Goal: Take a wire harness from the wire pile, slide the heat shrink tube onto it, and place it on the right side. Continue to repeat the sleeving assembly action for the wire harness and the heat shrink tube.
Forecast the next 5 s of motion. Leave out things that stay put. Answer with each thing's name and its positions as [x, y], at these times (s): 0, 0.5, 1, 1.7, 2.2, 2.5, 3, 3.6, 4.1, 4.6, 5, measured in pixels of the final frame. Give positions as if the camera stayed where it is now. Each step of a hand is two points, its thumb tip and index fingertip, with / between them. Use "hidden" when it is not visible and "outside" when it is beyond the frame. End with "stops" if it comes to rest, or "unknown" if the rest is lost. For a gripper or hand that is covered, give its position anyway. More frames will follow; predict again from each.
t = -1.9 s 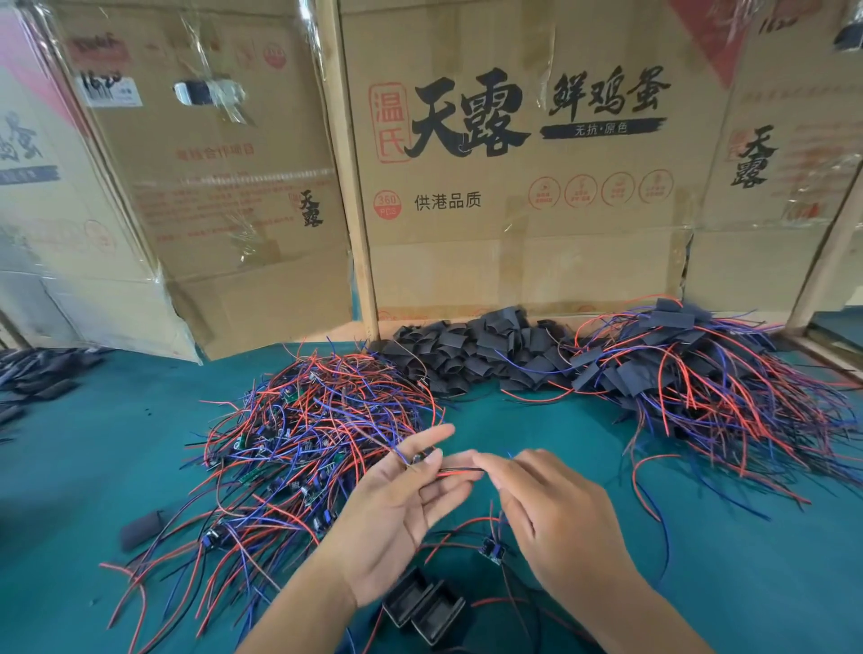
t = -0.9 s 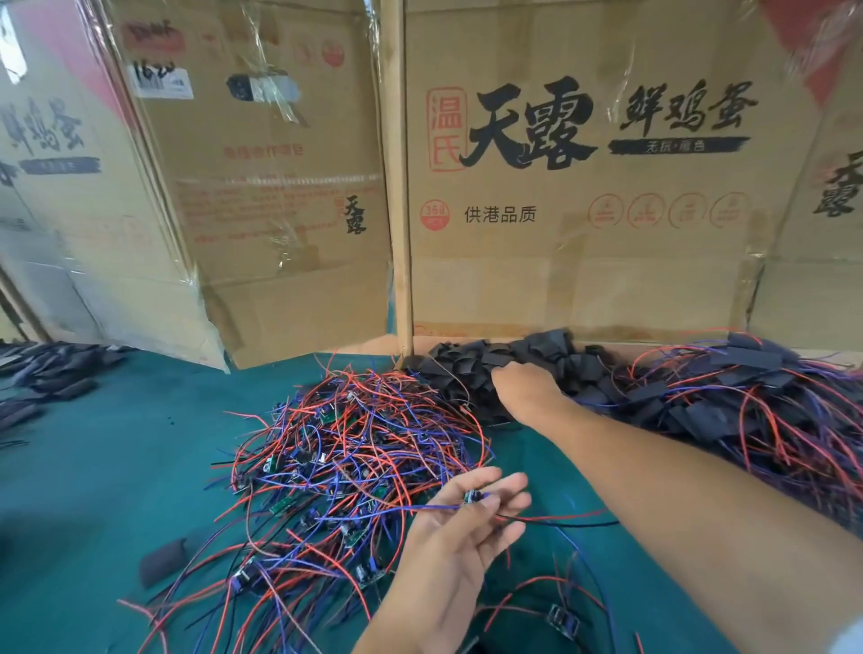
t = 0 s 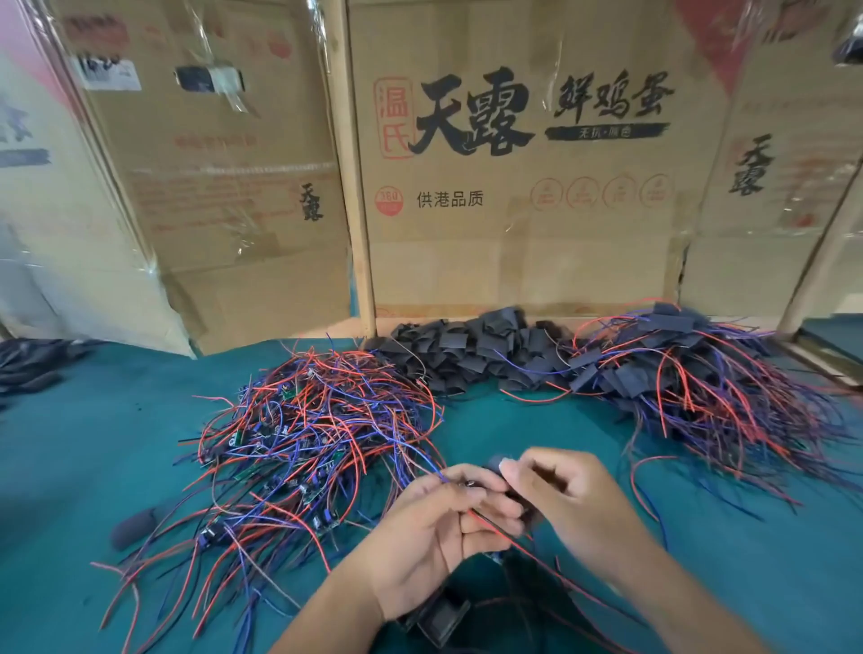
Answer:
wire harness with small circuit board: [467, 494] [395, 435] [384, 433] [438, 456] [483, 476] [484, 483] [490, 481] [491, 486] [498, 468] hidden hidden
black heat shrink tube: [504, 472] [555, 444] [556, 466] [529, 487] [512, 489] [508, 490] [512, 488] [507, 489] [507, 470] hidden hidden
left hand: [492, 494]/[508, 487] [413, 440]/[427, 411] [396, 436]/[412, 411] [453, 455]/[468, 434] [470, 459]/[508, 457] [478, 465]/[516, 484] [484, 476]/[468, 496] [493, 492]/[484, 510] [485, 479]/[484, 497] [483, 497]/[457, 513] [379, 439]/[366, 463]
right hand: [499, 460]/[525, 507] [544, 470]/[544, 446] [553, 492]/[542, 458] [517, 515]/[516, 479] [497, 511]/[503, 479] [498, 511]/[498, 480] [498, 505]/[499, 474] [501, 502]/[504, 477] [513, 484]/[505, 464] [698, 320]/[690, 312] [560, 393]/[554, 367]

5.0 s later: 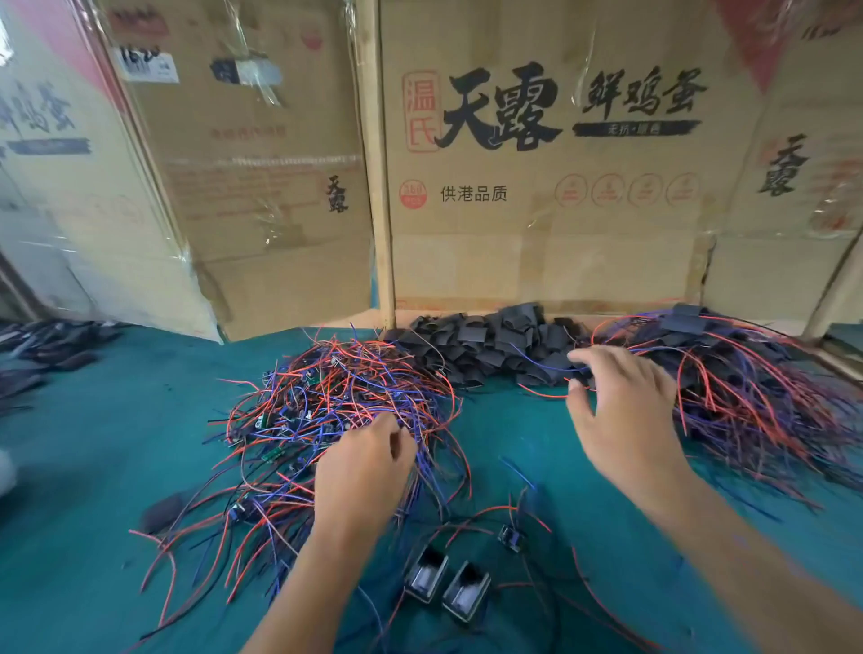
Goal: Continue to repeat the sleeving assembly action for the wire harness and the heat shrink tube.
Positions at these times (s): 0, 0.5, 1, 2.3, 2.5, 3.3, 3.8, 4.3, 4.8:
wire harness with small circuit board: hidden [362, 494] [359, 411] [402, 402] [386, 395] [416, 411] [444, 428] [491, 463] [485, 460]
black heat shrink tube: hidden hidden hidden hidden hidden hidden [480, 433] [512, 479] [515, 470]
left hand: [402, 426]/[389, 448] [372, 498]/[354, 489] [362, 402]/[356, 401] [400, 405]/[403, 396] [382, 396]/[385, 390] [420, 414]/[429, 411] [446, 423]/[455, 415] [497, 473]/[496, 468] [490, 468]/[493, 464]
right hand: [581, 388]/[576, 363] [528, 481]/[518, 463] [529, 471]/[513, 457] [527, 461]/[522, 481] [509, 391]/[504, 400] [512, 369]/[500, 368] [504, 431]/[492, 440] [508, 447]/[494, 480] [516, 444]/[484, 463]

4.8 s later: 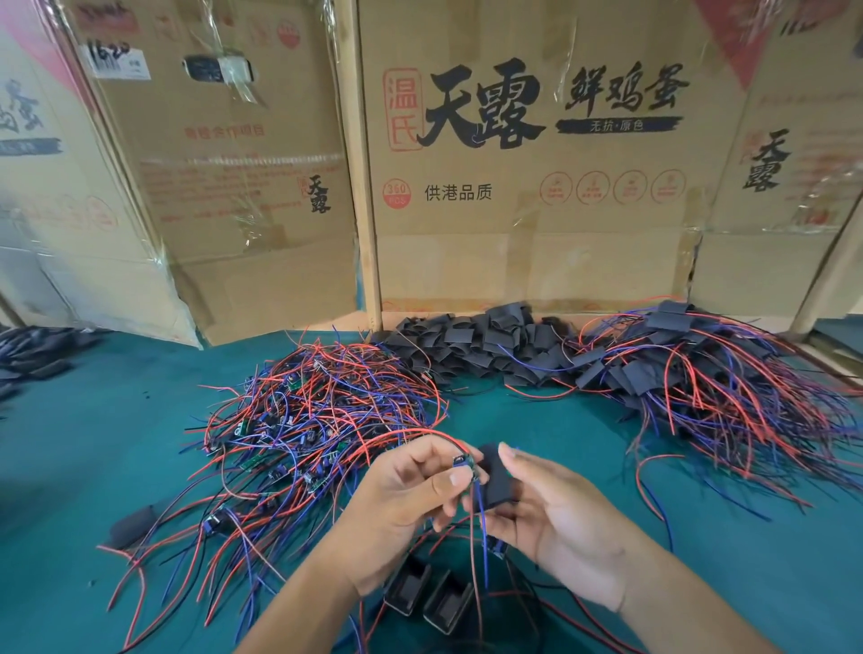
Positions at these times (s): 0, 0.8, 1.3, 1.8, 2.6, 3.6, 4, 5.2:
wire harness with small circuit board: [465, 465] [358, 398] [349, 394] [362, 398] [357, 398] [433, 438] [468, 453] [483, 466]
black heat shrink tube: [496, 475] [478, 498] [464, 525] [472, 520] [476, 521] [492, 501] [511, 475] [510, 473]
left hand: [470, 473]/[474, 469] [349, 395]/[356, 389] [334, 389]/[341, 386] [352, 395]/[359, 388] [346, 393]/[355, 384] [449, 444]/[440, 432] [469, 458]/[471, 447] [480, 464]/[472, 470]
right hand: [497, 448]/[465, 468] [478, 515]/[467, 490] [448, 541]/[456, 513] [452, 533]/[458, 498] [452, 531]/[459, 497] [461, 511]/[475, 479] [490, 482]/[490, 444] [492, 479]/[493, 441]

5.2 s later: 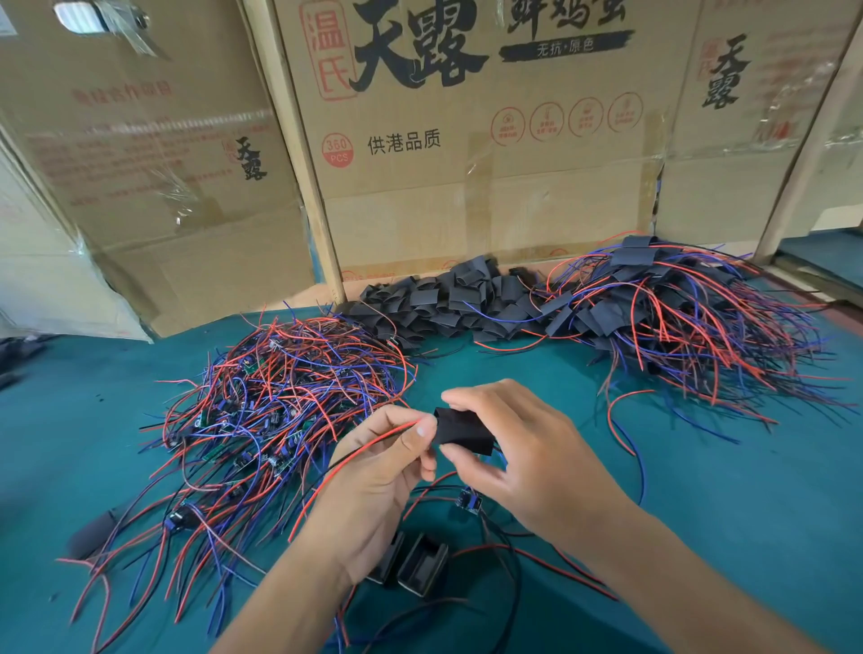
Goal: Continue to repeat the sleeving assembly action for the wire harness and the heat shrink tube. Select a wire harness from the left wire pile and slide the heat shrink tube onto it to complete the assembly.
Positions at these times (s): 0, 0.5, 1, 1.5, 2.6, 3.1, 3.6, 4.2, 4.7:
wire harness with small circuit board: [442, 426] [440, 430] [439, 436] [550, 260] hidden hidden hidden hidden hidden
black heat shrink tube: [464, 430] [462, 433] [455, 438] [563, 259] [653, 233] stops
wire harness with small circuit board: hidden hidden hidden hidden hidden hidden [279, 469] [311, 454] [324, 415]
left hand: [437, 425]/[432, 431] [444, 438]/[444, 437] [444, 444]/[429, 449] [442, 430]/[437, 453] [352, 415]/[351, 421] [302, 472]/[279, 446] [287, 469]/[278, 468] [313, 436]/[312, 447] [319, 410]/[324, 421]
right hand: [452, 438]/[451, 400] [450, 451]/[447, 406] [464, 453]/[451, 426] [562, 265]/[561, 250] [475, 450]/[467, 434] [466, 444]/[459, 433] [460, 445]/[453, 436] [460, 446]/[453, 442] [460, 446]/[452, 444]

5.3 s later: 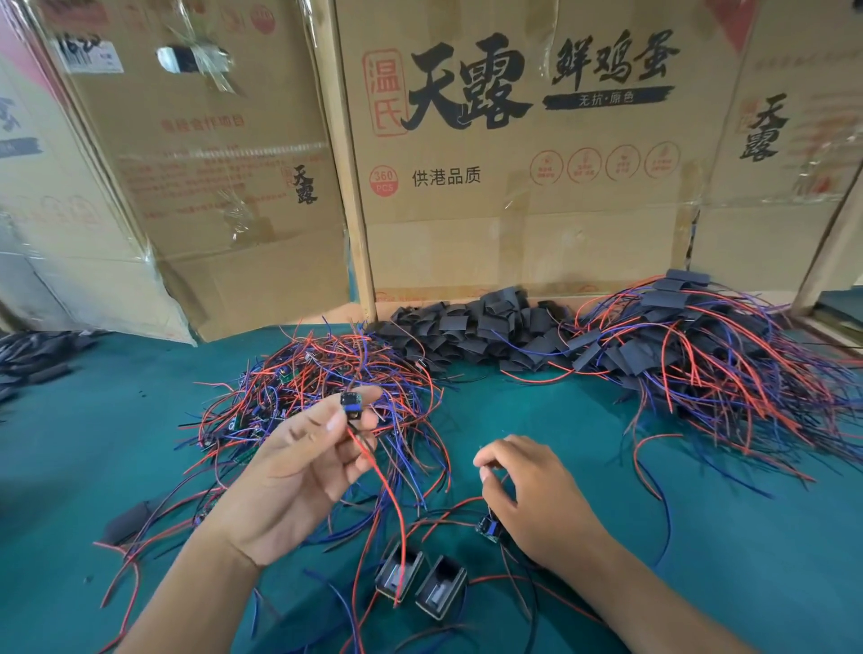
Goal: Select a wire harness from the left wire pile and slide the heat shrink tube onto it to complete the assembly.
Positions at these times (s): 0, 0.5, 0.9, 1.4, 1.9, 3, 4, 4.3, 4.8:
wire harness with small circuit board: [352, 405] [361, 414] [360, 419] [361, 418] [390, 380] [342, 382] [352, 381] [358, 384] [423, 419]
black heat shrink tube: hidden hidden hidden [517, 393] [549, 466] [502, 489] [484, 493] [478, 486] [503, 456]
left hand: [353, 419]/[381, 394] [360, 419]/[380, 404] [360, 423]/[382, 416] [362, 422]/[383, 413] [392, 381]/[403, 375] [353, 387]/[350, 375] [362, 388]/[360, 373] [371, 392]/[369, 379] [433, 427]/[427, 414]
right hand: [485, 472]/[476, 471] [520, 368]/[505, 375] [507, 365]/[512, 355] [533, 384]/[539, 397] [536, 462]/[548, 450] [491, 506]/[490, 466] [479, 512]/[484, 475] [471, 503]/[481, 472] [501, 477]/[503, 433]

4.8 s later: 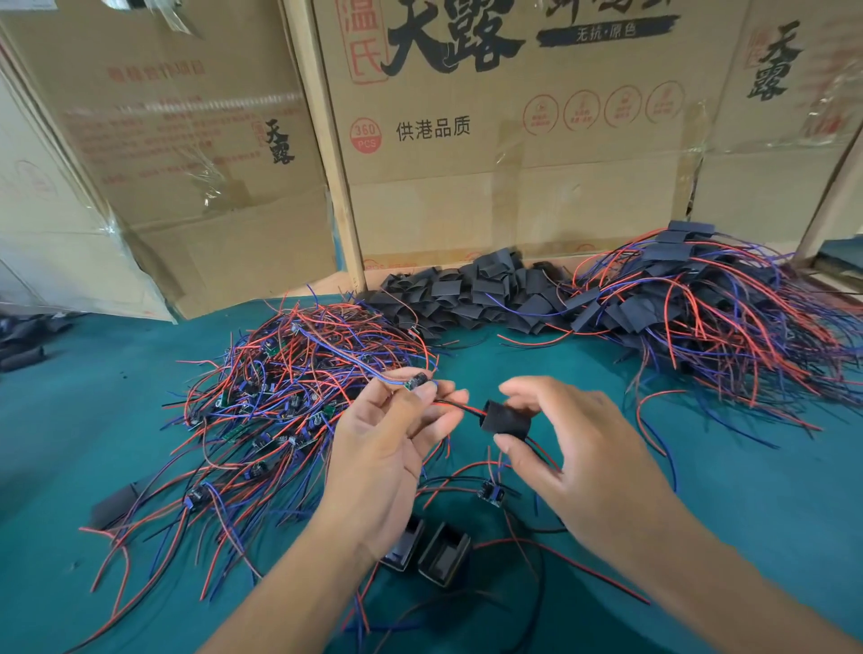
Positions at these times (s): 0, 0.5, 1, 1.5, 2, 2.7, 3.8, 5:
wire harness with small circuit board: [418, 384] [463, 407] [478, 412] [480, 408] [477, 411] [481, 414] [491, 418] [677, 240]
black heat shrink tube: [506, 419] [509, 419] [511, 417] [512, 415] [509, 412] [504, 414] [507, 418] [680, 234]
left hand: [430, 392]/[423, 379] [479, 420]/[465, 403] [470, 413]/[467, 405] [467, 416]/[469, 410] [467, 416]/[467, 420] [472, 424]/[472, 410] [474, 421]/[484, 430] [451, 406]/[463, 438]
right hand: [504, 441]/[505, 395] [508, 444]/[502, 395] [508, 438]/[502, 390] [510, 433]/[503, 385] [510, 427]/[508, 393] [508, 428]/[503, 395] [507, 424]/[505, 407] [696, 239]/[701, 232]

